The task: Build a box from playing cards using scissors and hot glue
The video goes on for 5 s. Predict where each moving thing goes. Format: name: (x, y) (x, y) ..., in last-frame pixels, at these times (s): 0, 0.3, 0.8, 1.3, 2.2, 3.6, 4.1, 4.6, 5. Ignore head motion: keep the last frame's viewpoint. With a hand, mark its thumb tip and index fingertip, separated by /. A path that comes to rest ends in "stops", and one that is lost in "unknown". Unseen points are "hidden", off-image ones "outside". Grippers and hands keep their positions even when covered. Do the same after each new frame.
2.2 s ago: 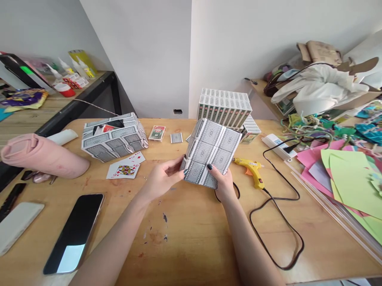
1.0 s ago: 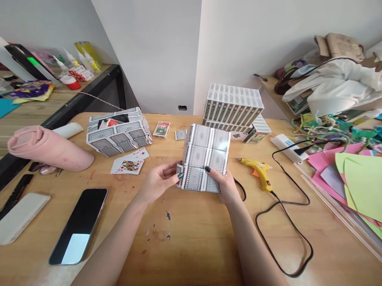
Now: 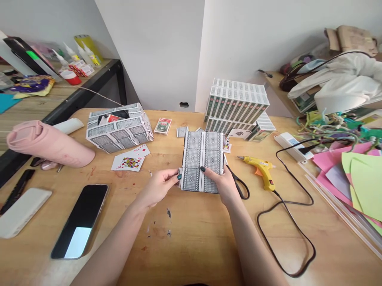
left hand: (186, 176)/(191, 175) (186, 178)/(191, 174) (182, 177)/(187, 169) (179, 178)/(186, 175) (179, 176)/(183, 177) (182, 184)/(185, 174) (182, 182)/(183, 175) (179, 186)/(181, 182) (182, 182)/(183, 181)

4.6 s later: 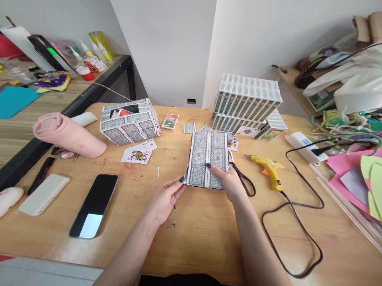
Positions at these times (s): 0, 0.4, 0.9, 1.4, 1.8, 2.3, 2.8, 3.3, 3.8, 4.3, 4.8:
patterned playing-card box half: (208, 160) (209, 159) (210, 156) (196, 153) (181, 145) (172, 146) (175, 145) (175, 145) (176, 145) (178, 145) (182, 150)
left hand: (184, 180)/(186, 177) (187, 177)/(188, 175) (190, 177)/(188, 169) (197, 178)/(196, 169) (190, 158)/(191, 159) (183, 165)/(187, 163) (187, 169)/(191, 161) (190, 171)/(192, 164) (190, 173)/(192, 165) (196, 170)/(197, 168) (183, 163)/(184, 159)
right hand: (209, 165)/(211, 158) (210, 165)/(212, 157) (214, 165)/(212, 155) (210, 167)/(208, 155) (204, 174)/(201, 168) (198, 170)/(202, 168) (200, 170)/(203, 173) (199, 171)/(202, 175) (200, 173)/(202, 175) (202, 173)/(203, 175) (201, 176)/(196, 173)

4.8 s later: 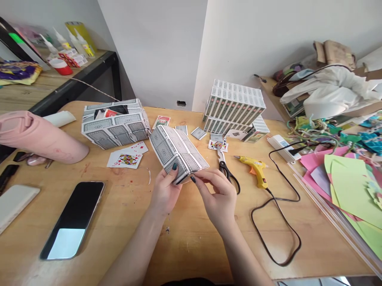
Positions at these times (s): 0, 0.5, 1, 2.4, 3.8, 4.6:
patterned playing-card box half: (178, 153) (181, 155) (181, 155) (170, 158) (172, 158) (174, 157)
left hand: (179, 166)/(180, 162) (174, 164)/(176, 162) (183, 168)/(182, 168) (186, 170)/(184, 163) (169, 160)/(178, 160) (176, 165)/(185, 166)
right hand: (198, 179)/(193, 176) (191, 178)/(188, 173) (189, 175)/(184, 175) (193, 185)/(187, 179) (188, 184)/(186, 181) (189, 180)/(185, 167)

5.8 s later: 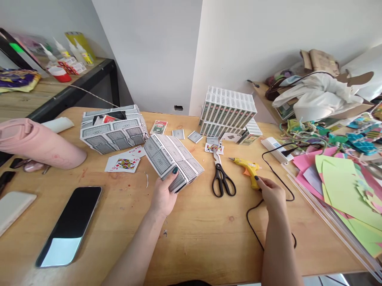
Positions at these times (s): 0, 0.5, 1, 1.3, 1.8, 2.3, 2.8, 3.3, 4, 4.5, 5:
patterned playing-card box half: (173, 161) (174, 161) (175, 158) (177, 158) (176, 158) (174, 158) (178, 159) (184, 161) stops
yellow hot glue gun: (249, 169) (251, 169) (251, 168) (251, 168) (251, 168) (251, 168) (251, 168) (250, 168) (232, 173) (226, 176) (222, 172)
right hand: (256, 177)/(256, 178) (254, 175)/(256, 181) (256, 173)/(260, 175) (200, 184)/(196, 185) (191, 180)/(184, 183) (196, 182)/(188, 187) (242, 171)/(256, 171) (244, 170)/(247, 174) (217, 182)/(225, 183) (213, 186)/(224, 188) (212, 177)/(226, 185)

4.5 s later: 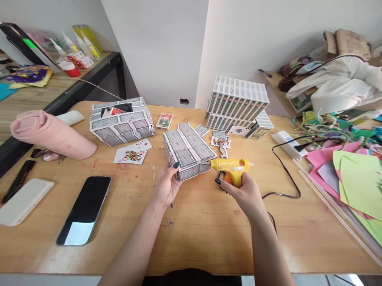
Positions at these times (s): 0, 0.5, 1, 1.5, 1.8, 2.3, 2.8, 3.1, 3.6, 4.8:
patterned playing-card box half: (189, 153) (189, 154) (194, 156) stops
yellow hot glue gun: (233, 168) (229, 164) (216, 153) (213, 152) (210, 154) (209, 156) stops
left hand: (179, 163)/(179, 153) (186, 166)/(183, 157) (190, 169)/(187, 159) (183, 163)/(185, 157) (183, 164)/(185, 158) (179, 163)/(184, 158) (177, 164)/(183, 158) (178, 162)/(184, 158) (179, 162)/(183, 155) (180, 163)/(184, 158)
right hand: (219, 179)/(231, 182) (218, 170)/(233, 179) (216, 162)/(223, 162) (219, 162)/(225, 160) (217, 160)/(220, 157) (222, 162)/(219, 158) (220, 160)/(218, 150) (221, 161)/(217, 152) (224, 167)/(217, 159) (225, 164)/(221, 165)

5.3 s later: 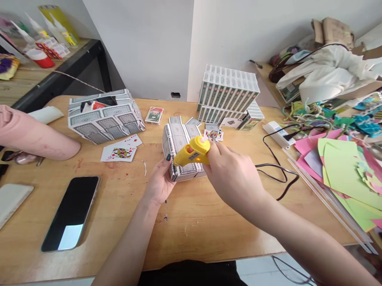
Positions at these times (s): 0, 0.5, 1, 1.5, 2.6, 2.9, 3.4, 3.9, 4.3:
patterned playing-card box half: (184, 152) (180, 151) stops
yellow hot glue gun: (195, 152) (193, 155) (193, 157) (194, 157) (218, 160) (255, 155) (252, 163) (249, 167) (249, 167)
left hand: (173, 158)/(176, 153) (164, 159)/(169, 154) (162, 158)/(167, 152) (161, 158)/(166, 153) (158, 157)/(161, 150) (171, 162)/(166, 148) (175, 165)/(170, 155) (177, 164)/(174, 159) (176, 161)/(176, 160)
right hand: (215, 159)/(211, 158) (213, 164)/(209, 165) (215, 164)/(209, 161) (216, 166)/(209, 157) (222, 170)/(228, 171) (245, 163)/(255, 167) (246, 166)/(258, 168) (218, 164)/(217, 159) (181, 173)/(178, 161)

